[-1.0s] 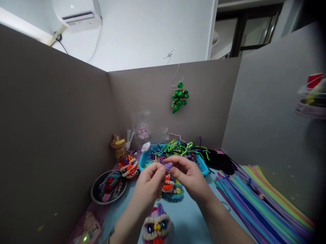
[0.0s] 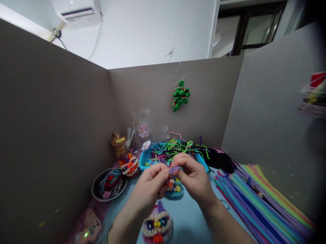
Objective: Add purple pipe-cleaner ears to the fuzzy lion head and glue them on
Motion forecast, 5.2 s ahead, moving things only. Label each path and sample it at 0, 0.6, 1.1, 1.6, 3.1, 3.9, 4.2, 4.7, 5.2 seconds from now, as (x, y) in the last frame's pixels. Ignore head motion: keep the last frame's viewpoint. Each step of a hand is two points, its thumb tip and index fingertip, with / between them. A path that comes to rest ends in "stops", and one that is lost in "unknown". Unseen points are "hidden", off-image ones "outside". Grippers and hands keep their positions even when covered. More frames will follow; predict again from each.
small purple pipe-cleaner piece: (173, 170) (169, 163) (168, 165) (171, 165) (168, 171) (168, 166) (169, 166) (167, 163) (170, 163)
left hand: (171, 168)/(166, 180) (167, 167)/(167, 169) (168, 169)/(165, 179) (172, 169)/(168, 175) (169, 172)/(162, 172) (165, 175)/(170, 170) (167, 167)/(169, 173) (164, 167)/(165, 170) (166, 170)/(170, 164)
right hand: (170, 170)/(171, 170) (170, 163)/(171, 165) (167, 170)/(170, 166) (170, 170)/(169, 169) (169, 172)/(168, 169) (168, 163)/(170, 169) (169, 165)/(170, 169) (166, 164)/(167, 167) (168, 162)/(169, 167)

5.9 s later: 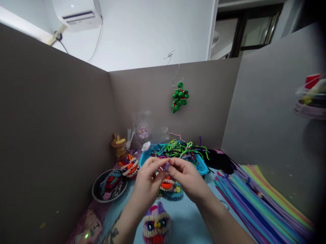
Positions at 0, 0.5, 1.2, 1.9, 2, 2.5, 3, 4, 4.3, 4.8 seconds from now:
left hand: (165, 171)/(172, 161) (162, 168)/(170, 165) (161, 169)/(166, 169) (159, 167)/(162, 163) (158, 167)/(162, 166) (159, 167)/(163, 171) (162, 168)/(166, 173) (165, 166)/(166, 168) (165, 169)/(167, 172) (164, 169)/(167, 168)
right hand: (164, 166)/(164, 171) (165, 165)/(171, 175) (169, 168)/(169, 175) (173, 165)/(170, 167) (172, 165)/(170, 167) (168, 169)/(164, 168) (174, 170)/(165, 170) (172, 166)/(169, 168) stops

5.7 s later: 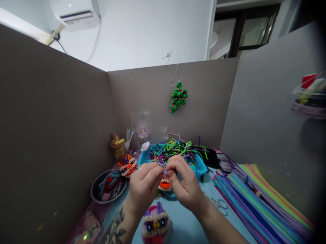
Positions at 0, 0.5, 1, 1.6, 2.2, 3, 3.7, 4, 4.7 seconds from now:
small purple pipe-cleaner piece: (165, 171) (166, 168) (167, 169) (165, 169) (166, 171) (166, 168) (165, 164) (163, 166) (163, 182)
left hand: (162, 174)/(165, 169) (165, 170)/(165, 165) (164, 172)/(167, 171) (165, 174)/(166, 164) (162, 171)/(167, 172) (159, 169)/(164, 169) (164, 169)/(162, 160) (161, 163)/(161, 162) (165, 176)/(166, 164)
right hand: (169, 170)/(167, 175) (174, 168)/(170, 170) (172, 169)/(169, 172) (171, 166)/(170, 172) (171, 169)/(168, 172) (171, 166)/(170, 173) (173, 164)/(171, 167) (169, 168)/(166, 169) (165, 176)/(163, 180)

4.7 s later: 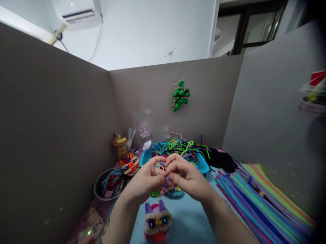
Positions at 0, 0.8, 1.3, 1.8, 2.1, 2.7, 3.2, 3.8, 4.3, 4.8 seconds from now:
small purple pipe-cleaner piece: (166, 180) (170, 166) (169, 164) (170, 165) (172, 164) (171, 168) (168, 164) (124, 144) (113, 145) (114, 145)
left hand: (168, 175)/(169, 163) (169, 170)/(170, 175) (168, 166)/(170, 170) (171, 169)/(173, 175) (170, 168)/(171, 172) (170, 170)/(172, 173) (166, 166)/(168, 168) (127, 148)/(126, 145) (116, 148)/(116, 145) (117, 148)/(116, 145)
right hand: (167, 175)/(166, 178) (173, 159)/(175, 168) (171, 160)/(169, 162) (170, 162)/(173, 168) (175, 161)/(173, 160) (172, 163)/(174, 169) (179, 158)/(177, 158) (190, 155)/(189, 156) (180, 165)/(180, 162) (181, 156)/(182, 154)

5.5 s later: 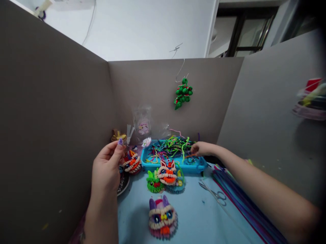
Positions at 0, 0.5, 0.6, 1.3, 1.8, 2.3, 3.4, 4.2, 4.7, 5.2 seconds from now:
small purple pipe-cleaner piece: (120, 142) (124, 142) (138, 147) (171, 160) (170, 156) (171, 159) (169, 157) (176, 160) (177, 158) (179, 160)
orange pipe cleaner: hidden hidden (185, 143) (180, 160) (175, 164) (194, 190) (183, 183) (182, 156) (182, 159) (180, 164)
left hand: (124, 144)/(121, 142) (129, 146)/(127, 143) (141, 149)/(139, 148) (173, 161)/(172, 161) (173, 157)/(170, 157) (171, 158)/(171, 158) (173, 158)/(168, 156) (179, 160)/(174, 159) (180, 161)/(175, 158) (182, 163)/(179, 157)
right hand: (189, 147)/(188, 146) (188, 142)/(189, 145) (185, 142)/(186, 146) (181, 158)/(180, 163) (176, 163)/(173, 166) (172, 166)/(174, 170) (167, 167)/(169, 171) (181, 159)/(179, 157) (183, 160)/(183, 160) (184, 163)/(180, 166)

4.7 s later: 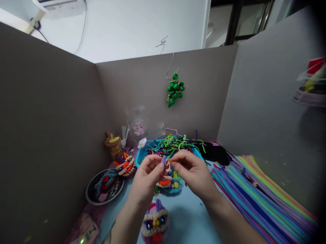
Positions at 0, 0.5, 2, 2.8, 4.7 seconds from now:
small purple pipe-cleaner piece: (164, 161) (166, 162) (170, 171) (169, 173) (170, 164)
orange pipe cleaner: (170, 161) (167, 168) (169, 179) (168, 180) hidden
left hand: (166, 164)/(162, 161) (168, 167)/(167, 159) (170, 177)/(167, 171) (170, 176)/(166, 172) (168, 168)/(170, 175)
right hand: (171, 163)/(170, 163) (172, 166)/(167, 169) (169, 176)/(166, 164) (168, 176)/(167, 174) (168, 165)/(165, 167)

